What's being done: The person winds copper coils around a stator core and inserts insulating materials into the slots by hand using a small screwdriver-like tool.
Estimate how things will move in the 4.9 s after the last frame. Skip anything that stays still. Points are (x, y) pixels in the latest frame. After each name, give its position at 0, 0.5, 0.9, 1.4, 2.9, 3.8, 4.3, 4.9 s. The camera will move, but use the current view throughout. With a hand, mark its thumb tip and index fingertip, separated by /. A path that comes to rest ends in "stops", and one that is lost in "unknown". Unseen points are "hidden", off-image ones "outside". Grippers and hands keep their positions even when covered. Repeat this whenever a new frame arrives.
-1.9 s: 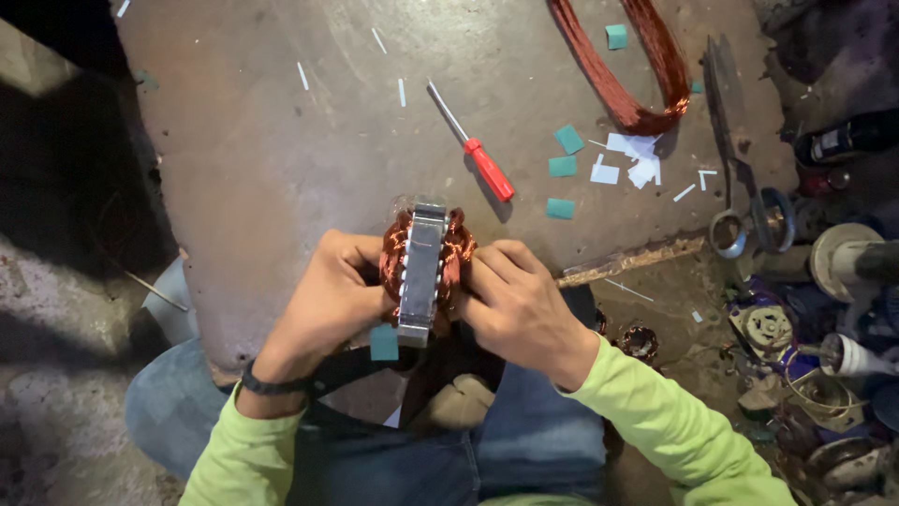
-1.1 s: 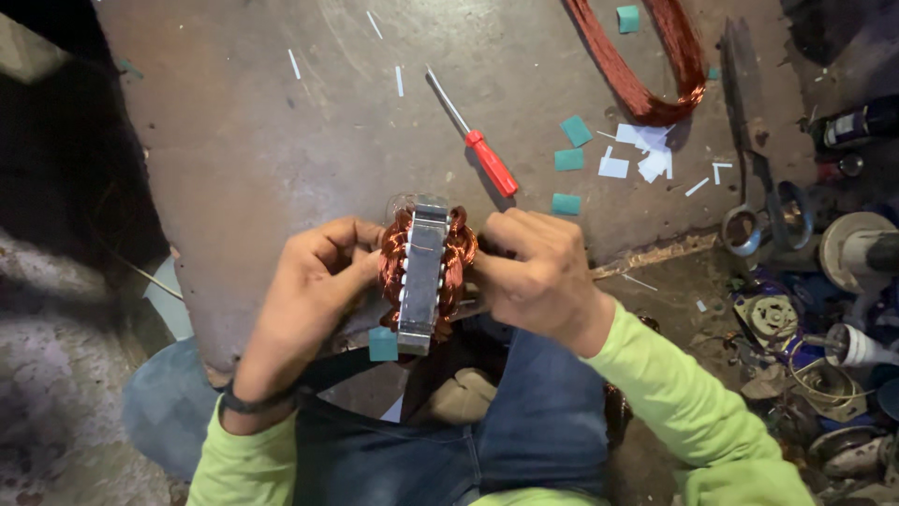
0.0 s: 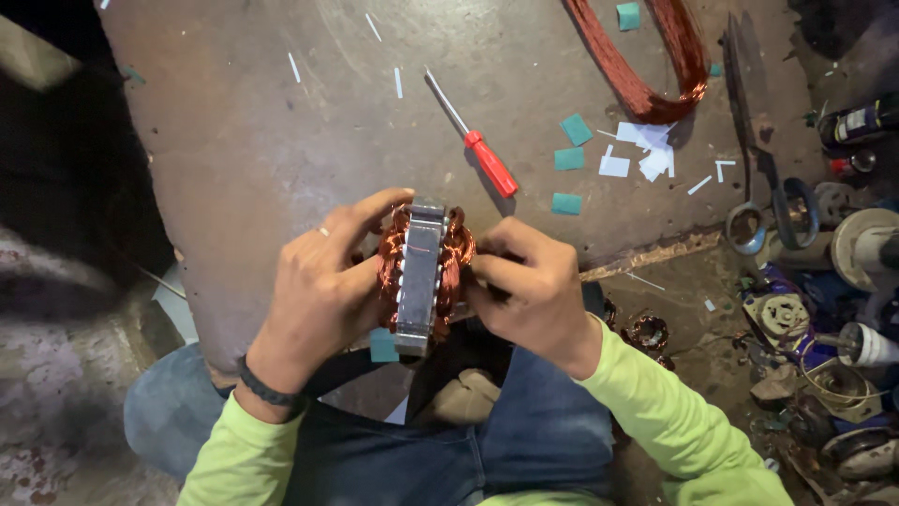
white insulation paper square: (614, 166) (614, 166) (614, 166) (614, 166) (614, 166) (614, 166) (614, 166) (596, 242)
narrow white insulation strip: (610, 150) (610, 150) (610, 150) (610, 150) (610, 150) (610, 150) (610, 150) (588, 235)
left hand: (403, 268)/(405, 247) (386, 282)/(393, 257) (390, 279)/(400, 255) (390, 271)/(403, 238) (392, 279)/(391, 257) (385, 288)/(394, 261) (366, 336)/(374, 303) (413, 335)/(433, 273)
right hand: (469, 276)/(469, 260) (467, 282)/(460, 258) (466, 283)/(464, 269) (472, 277)/(468, 258) (469, 281)/(474, 267) (475, 292)/(474, 283) (573, 234)/(573, 190) (607, 250)/(596, 237)

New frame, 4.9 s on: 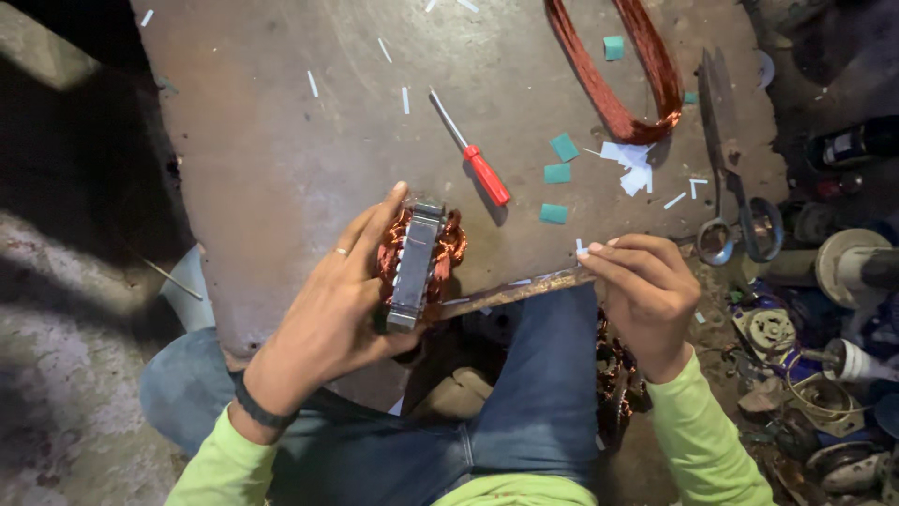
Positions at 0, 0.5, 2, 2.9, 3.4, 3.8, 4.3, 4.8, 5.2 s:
left hand: (412, 334)/(433, 276) (426, 323)/(404, 271) (428, 321)/(396, 284) (431, 330)/(400, 289) (426, 332)/(402, 283) (443, 322)/(356, 244) (409, 236)/(409, 191) (399, 224)/(414, 183) (378, 222)/(400, 185)
right hand: (598, 263)/(586, 250) (599, 268)/(576, 249) (461, 270)/(455, 265) (454, 270)/(457, 261) (459, 272)/(458, 265) (465, 275)/(466, 270) (464, 267)/(457, 252) (461, 268)/(449, 250) (453, 262)/(452, 254)

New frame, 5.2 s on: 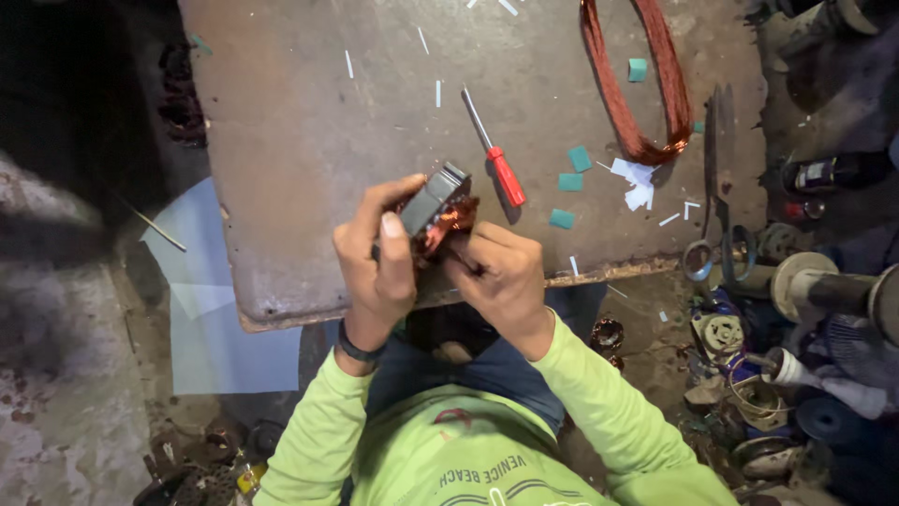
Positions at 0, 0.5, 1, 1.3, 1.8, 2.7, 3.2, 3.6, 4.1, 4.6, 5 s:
left hand: (391, 215)/(412, 181) (404, 199)/(421, 171) (408, 205)/(423, 174) (405, 204)/(419, 174) (424, 199)/(434, 171) (409, 187)/(427, 166) (439, 184)/(445, 161) (478, 171)/(474, 154) (470, 148)/(467, 145) (535, 218)/(463, 171) (534, 224)/(461, 209)
right hand: (452, 255)/(453, 248) (451, 254)/(453, 238) (459, 257)/(455, 241) (454, 263)/(451, 239) (455, 254)/(454, 239) (461, 267)/(447, 254) (463, 268)/(449, 256) (475, 252)/(474, 251) (483, 258)/(486, 267) (468, 323)/(464, 276) (460, 323)/(446, 285)

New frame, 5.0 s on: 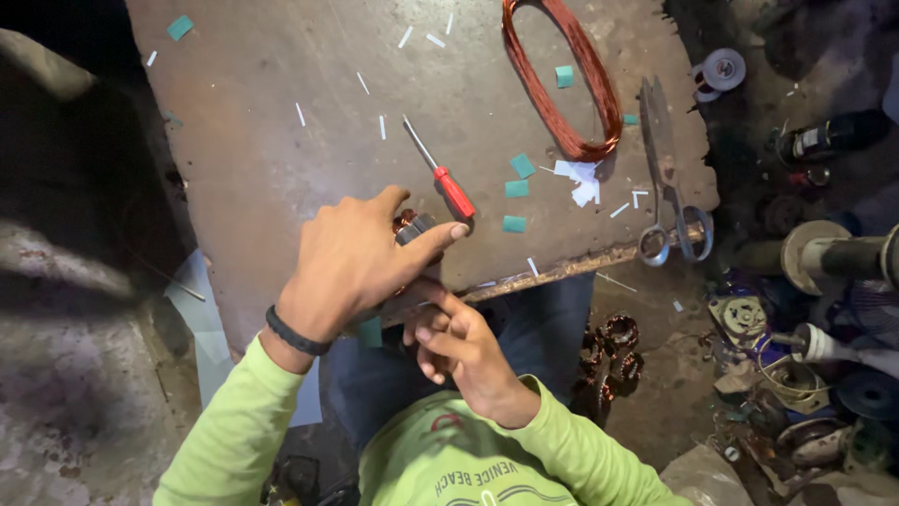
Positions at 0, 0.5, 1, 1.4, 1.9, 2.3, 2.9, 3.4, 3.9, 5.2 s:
left hand: (459, 228)/(402, 223) (455, 224)/(397, 219) (449, 232)/(412, 219) (449, 234)/(414, 220) (450, 232)/(398, 226) (447, 233)/(402, 219) (452, 257)/(422, 229) (321, 284)/(316, 216) (325, 326)/(302, 266) (400, 334)/(356, 214)
right hand: (420, 331)/(409, 295) (417, 342)/(408, 289) (408, 324)/(398, 293) (410, 297)/(395, 292) (425, 275)/(441, 291) (429, 289)/(422, 285) (492, 440)/(505, 457) (478, 256)/(479, 224) (453, 229)/(447, 216) (426, 362)/(439, 323)

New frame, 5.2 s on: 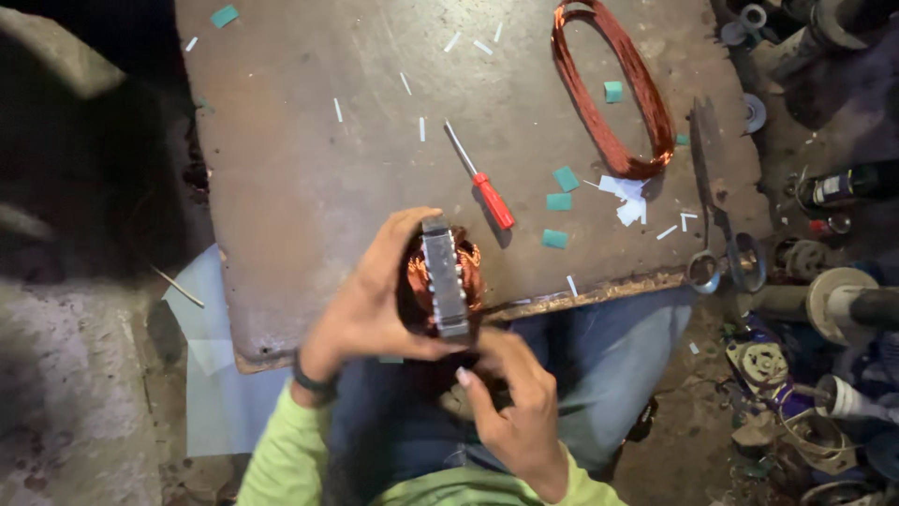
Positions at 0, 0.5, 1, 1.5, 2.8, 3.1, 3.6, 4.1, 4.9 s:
left hand: (457, 332)/(428, 203) (417, 349)/(379, 261) (426, 336)/(410, 278) (421, 339)/(414, 279) (408, 279)/(415, 253) (399, 278)/(409, 250) (405, 272)/(413, 259) (421, 284)/(439, 260) (412, 294)/(428, 266)
right hand: (473, 367)/(490, 326) (493, 301)/(473, 281) (485, 280)/(480, 275) (483, 287)/(475, 280) (478, 272)/(459, 258) (478, 277)/(464, 263) (481, 307)/(454, 293) (480, 299)/(464, 287) (477, 295)/(464, 275)

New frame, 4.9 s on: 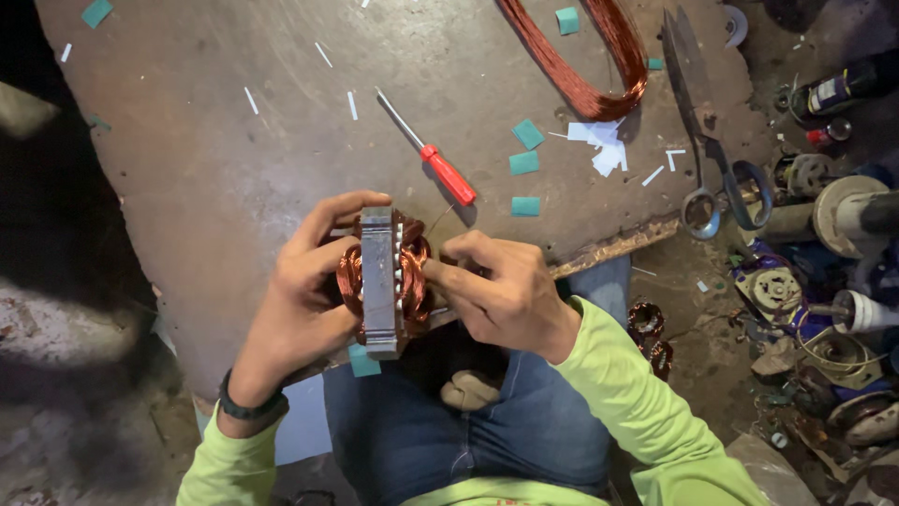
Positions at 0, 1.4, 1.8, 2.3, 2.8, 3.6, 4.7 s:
left hand: (374, 296)/(386, 263) (356, 279)/(356, 262) (363, 276)/(371, 253) (355, 291)/(373, 254) (359, 296)/(374, 258) (358, 299)/(378, 262) (387, 318)/(381, 251)
right hand: (449, 281)/(428, 265) (440, 274)/(429, 263) (442, 273)/(429, 262) (447, 274)/(429, 262) (450, 285)/(434, 264) (461, 285)/(439, 260) (529, 194)/(533, 132)

